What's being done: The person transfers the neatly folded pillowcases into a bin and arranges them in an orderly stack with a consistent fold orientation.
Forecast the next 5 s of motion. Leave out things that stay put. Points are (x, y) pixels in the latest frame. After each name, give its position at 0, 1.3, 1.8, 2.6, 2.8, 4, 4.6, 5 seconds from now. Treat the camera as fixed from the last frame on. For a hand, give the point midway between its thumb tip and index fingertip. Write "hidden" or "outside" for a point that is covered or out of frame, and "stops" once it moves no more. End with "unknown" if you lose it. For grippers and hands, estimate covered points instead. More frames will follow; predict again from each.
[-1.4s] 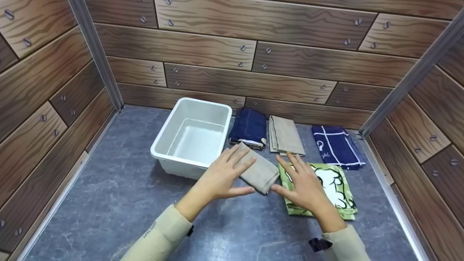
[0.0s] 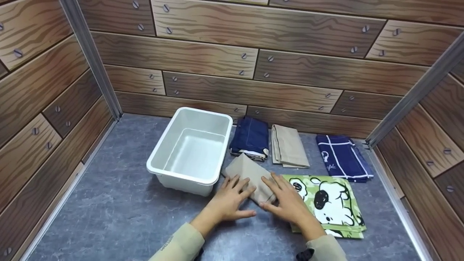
left hand: (262, 201) (257, 204) (257, 203) (255, 195) (255, 197) (254, 203) (255, 208) (254, 203)
right hand: (267, 191) (262, 207) (261, 209) (256, 219) (258, 217) (263, 214) (266, 208) (259, 211)

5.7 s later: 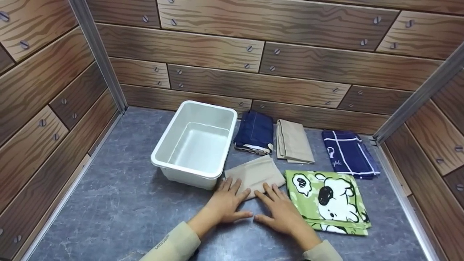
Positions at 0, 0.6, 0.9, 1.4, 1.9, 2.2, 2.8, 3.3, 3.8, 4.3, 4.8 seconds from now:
folded beige pillowcase: (255, 177) (254, 178) (254, 178) (254, 179) (253, 180) (253, 180) (252, 182) (253, 183) (255, 183) stops
left hand: (257, 202) (259, 203) (256, 193) (257, 198) (260, 206) (260, 205) (245, 177) (242, 176) stops
right hand: (261, 204) (262, 202) (256, 210) (258, 212) (263, 207) (263, 205) (269, 194) (273, 190) (278, 186) (285, 184) (284, 182)

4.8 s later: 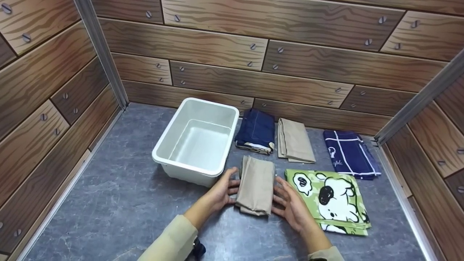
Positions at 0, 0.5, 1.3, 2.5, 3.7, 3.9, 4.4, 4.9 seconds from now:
folded beige pillowcase: (257, 185) (257, 186) (260, 190) (261, 191) (262, 191) (263, 190) (267, 185) (266, 182)
left hand: (243, 172) (247, 170) (255, 172) (250, 173) (257, 181) (260, 183) (264, 181) (261, 178)
right hand: (285, 181) (285, 181) (283, 183) (284, 182) (284, 193) (284, 193) (289, 190) (288, 186)

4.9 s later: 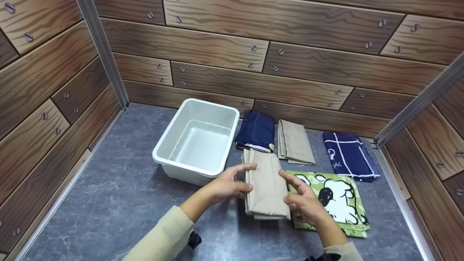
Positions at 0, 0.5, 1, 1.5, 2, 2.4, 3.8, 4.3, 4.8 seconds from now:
folded beige pillowcase: (265, 183) (264, 179) (262, 174) (259, 170) (253, 165) (248, 162) (234, 153) (226, 148) (219, 145)
left hand: (261, 179) (260, 175) (259, 171) (254, 166) (248, 162) (243, 158) (229, 150) (222, 147) (216, 144)
right hand: (287, 187) (287, 183) (285, 179) (281, 174) (275, 170) (271, 166) (257, 157) (250, 153) (243, 149)

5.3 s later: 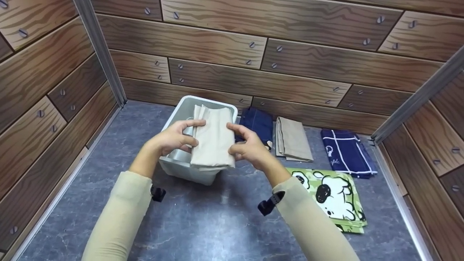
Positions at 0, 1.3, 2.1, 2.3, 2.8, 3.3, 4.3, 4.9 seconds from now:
folded beige pillowcase: (213, 137) (203, 132) (199, 127) (199, 126) (199, 126) (198, 127) (205, 147) (205, 147)
left hand: (210, 138) (202, 131) (199, 126) (199, 125) (199, 125) (199, 125) (203, 127) (228, 145)
right hand: (236, 142) (224, 137) (221, 132) (222, 132) (222, 132) (221, 132) (237, 133) (266, 148)

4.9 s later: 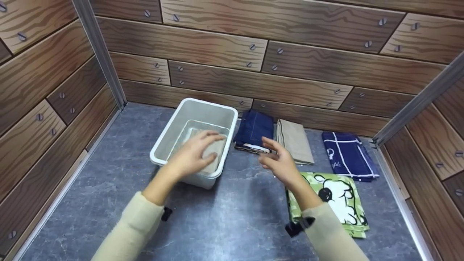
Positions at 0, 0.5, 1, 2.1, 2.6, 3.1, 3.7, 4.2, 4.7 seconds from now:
green cartoon dog pillowcase: (326, 202) (326, 202) (326, 202) (325, 201) (325, 202) (321, 204) (309, 205) (307, 206) (303, 205)
left hand: (228, 149) (260, 179) (276, 201) (295, 222) (298, 228) (292, 230) (295, 215) (293, 207) (288, 205)
right hand: (267, 151) (295, 172) (317, 184) (332, 198) (329, 203) (325, 205) (314, 207) (311, 207) (308, 206)

